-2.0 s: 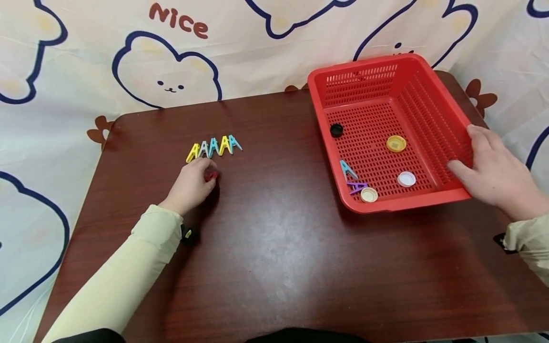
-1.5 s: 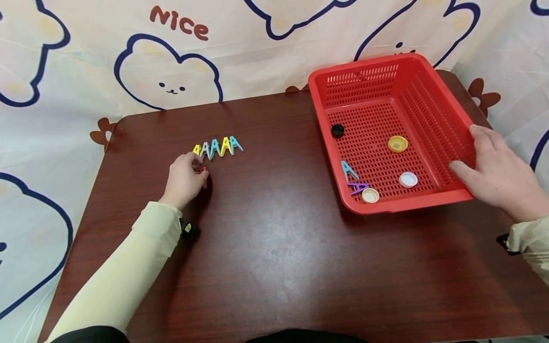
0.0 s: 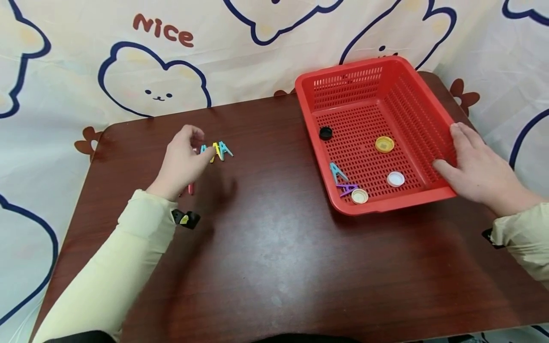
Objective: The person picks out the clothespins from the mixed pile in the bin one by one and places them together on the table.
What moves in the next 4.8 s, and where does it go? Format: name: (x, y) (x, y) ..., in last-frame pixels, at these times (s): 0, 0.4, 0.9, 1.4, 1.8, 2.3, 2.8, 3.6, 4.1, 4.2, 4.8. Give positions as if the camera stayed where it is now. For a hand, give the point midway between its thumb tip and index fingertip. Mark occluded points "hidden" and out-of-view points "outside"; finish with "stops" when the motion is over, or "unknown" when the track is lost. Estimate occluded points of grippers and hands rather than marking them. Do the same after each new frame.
purple clothespin: (347, 190) (347, 190) (347, 190) (347, 190) (347, 190) (347, 190) (347, 190) (351, 187) (369, 179) (378, 171) (298, 139)
left hand: (203, 142) (258, 110) (349, 133) (387, 147) (383, 157) (368, 173) (363, 179) (362, 179) (378, 170) (382, 160) (290, 121)

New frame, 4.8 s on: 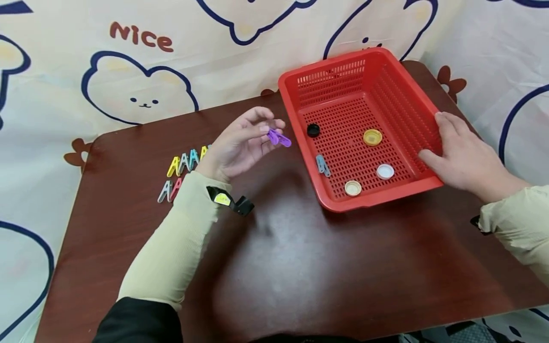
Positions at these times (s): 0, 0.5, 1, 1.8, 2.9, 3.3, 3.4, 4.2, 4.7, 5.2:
purple clothespin: (279, 138) (251, 151) (239, 160) (183, 171) (175, 178) (180, 187) (183, 187) stops
left hand: (268, 121) (238, 134) (224, 147) (171, 159) (159, 165) (170, 169) (173, 169) (179, 173) (176, 167) unknown

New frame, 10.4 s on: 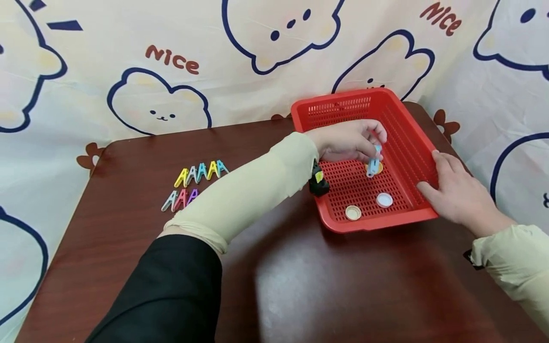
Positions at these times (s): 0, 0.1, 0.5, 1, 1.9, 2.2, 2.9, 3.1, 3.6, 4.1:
light blue clothespin: (375, 161) (369, 155) (316, 131) (260, 131) (188, 151) (184, 164) (195, 187) (199, 189) (201, 192) hidden
left hand: (376, 148) (368, 139) (317, 114) (255, 113) (180, 137) (177, 151) (190, 173) (194, 176) (198, 180) unknown

